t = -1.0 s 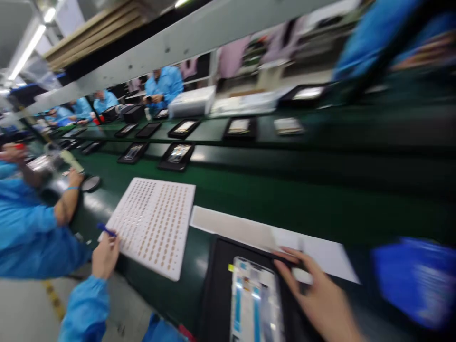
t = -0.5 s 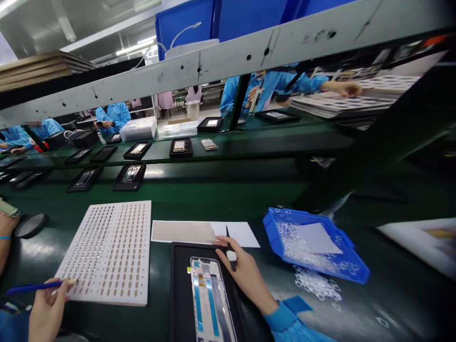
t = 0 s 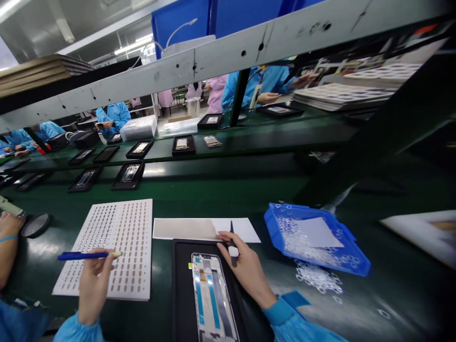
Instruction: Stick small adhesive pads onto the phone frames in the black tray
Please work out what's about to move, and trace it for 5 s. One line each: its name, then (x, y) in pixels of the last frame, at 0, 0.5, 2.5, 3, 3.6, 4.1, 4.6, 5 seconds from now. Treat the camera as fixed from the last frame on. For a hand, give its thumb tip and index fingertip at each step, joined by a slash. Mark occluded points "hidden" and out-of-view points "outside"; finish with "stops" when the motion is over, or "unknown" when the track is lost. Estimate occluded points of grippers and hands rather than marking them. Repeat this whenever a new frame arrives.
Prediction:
blue pick-up pen with cream tip: (90, 256) (160, 235) (176, 245) (187, 245) (192, 248) (197, 245) (199, 246) (211, 254)
black tweezers with white wrap: (233, 246) (219, 252) (231, 255) (229, 259) stops
left hand: (114, 254)/(105, 251) (178, 241)/(170, 239) (195, 249)/(184, 246) (199, 252)/(192, 243) (202, 253)/(200, 249) (206, 253)/(204, 250) (208, 254)/(205, 249) (214, 258)/(208, 255)
right hand: (221, 242)/(220, 235) (198, 252)/(200, 239) (221, 251)/(216, 246) unknown

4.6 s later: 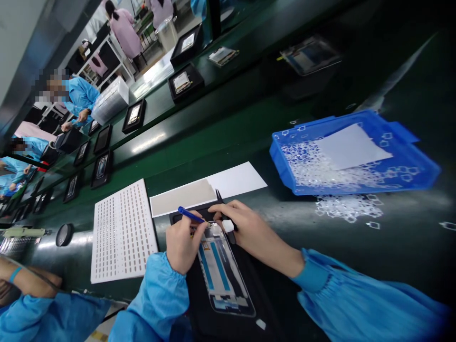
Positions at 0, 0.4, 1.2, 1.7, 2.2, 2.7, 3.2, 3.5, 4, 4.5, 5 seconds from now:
blue pick-up pen with cream tip: (194, 217) (207, 221) (207, 221) (162, 218) (212, 248) (216, 246) (202, 221) (211, 199) (214, 202) (195, 195) (202, 210)
black tweezers with white wrap: (226, 219) (228, 221) (225, 223) (224, 222) (223, 221) (223, 220) (256, 191) (248, 183) (231, 177) (255, 196) (239, 219)
left hand: (204, 222)/(201, 217) (210, 224)/(205, 222) (211, 226)/(208, 223) (176, 215)/(176, 217) (200, 233)/(208, 225) (198, 234)/(209, 229) (198, 214)/(201, 205) (199, 197)/(206, 189) (200, 199)/(212, 191) (192, 199)/(199, 190) (204, 217)/(206, 222)
right hand: (233, 224)/(208, 213) (237, 225)/(208, 212) (230, 224)/(206, 214) (224, 222)/(205, 215) (224, 222)/(205, 214) (220, 217)/(206, 213) (240, 187)/(232, 184) (232, 181)/(229, 181) (215, 177)/(226, 179) (227, 192)/(240, 197) (218, 214)/(231, 224)

